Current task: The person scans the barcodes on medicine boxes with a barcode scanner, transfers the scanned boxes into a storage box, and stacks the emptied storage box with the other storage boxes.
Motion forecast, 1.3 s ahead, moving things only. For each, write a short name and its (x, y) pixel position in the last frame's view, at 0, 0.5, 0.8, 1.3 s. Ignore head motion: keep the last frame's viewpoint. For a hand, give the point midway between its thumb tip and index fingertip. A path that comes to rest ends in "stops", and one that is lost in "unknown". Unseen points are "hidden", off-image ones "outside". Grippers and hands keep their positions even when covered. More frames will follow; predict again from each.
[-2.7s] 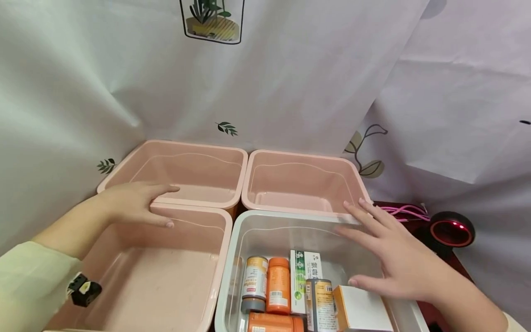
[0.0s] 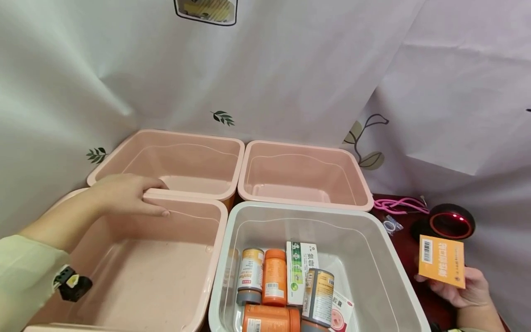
orange and white bandage box: (441, 261) (440, 259) (441, 244) hidden
right hand: (445, 263) (450, 263) (447, 248) unknown

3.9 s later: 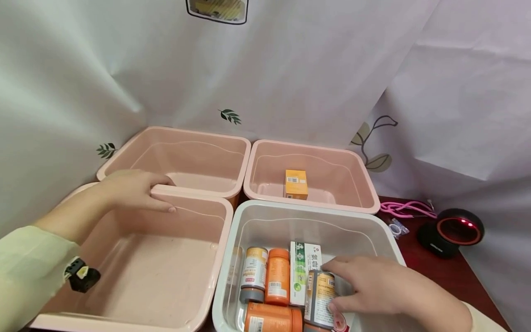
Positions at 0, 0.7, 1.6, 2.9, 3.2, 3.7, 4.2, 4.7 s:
white and yellow bottle with gray cap: (319, 300) (322, 302) (332, 281) (458, 250) (455, 241) (461, 241) (453, 237) (439, 221)
right hand: (322, 293) (322, 286) (344, 268) (457, 242) (457, 240) (462, 241) (459, 237) (455, 223)

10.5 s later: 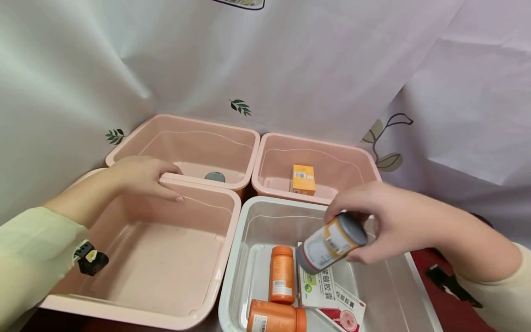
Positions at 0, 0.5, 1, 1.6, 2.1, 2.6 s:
white and yellow bottle with gray cap: (331, 243) (402, 205) (466, 219) (475, 244) (452, 243) (426, 232)
right hand: (340, 245) (415, 199) (474, 226) (466, 243) (445, 241) (436, 232)

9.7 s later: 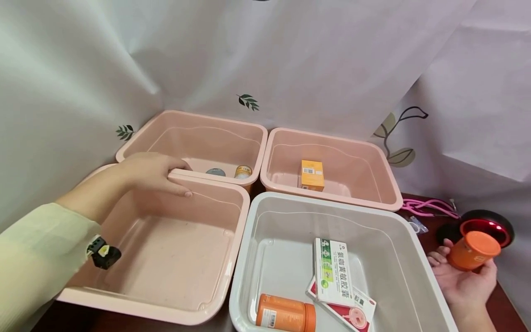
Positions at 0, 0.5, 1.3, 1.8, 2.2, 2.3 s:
orange medicine bottle: (474, 251) (461, 247) (448, 213) (399, 176) (348, 156) (333, 149)
right hand: (468, 246) (467, 246) (466, 205) (404, 162) (350, 139) (336, 134)

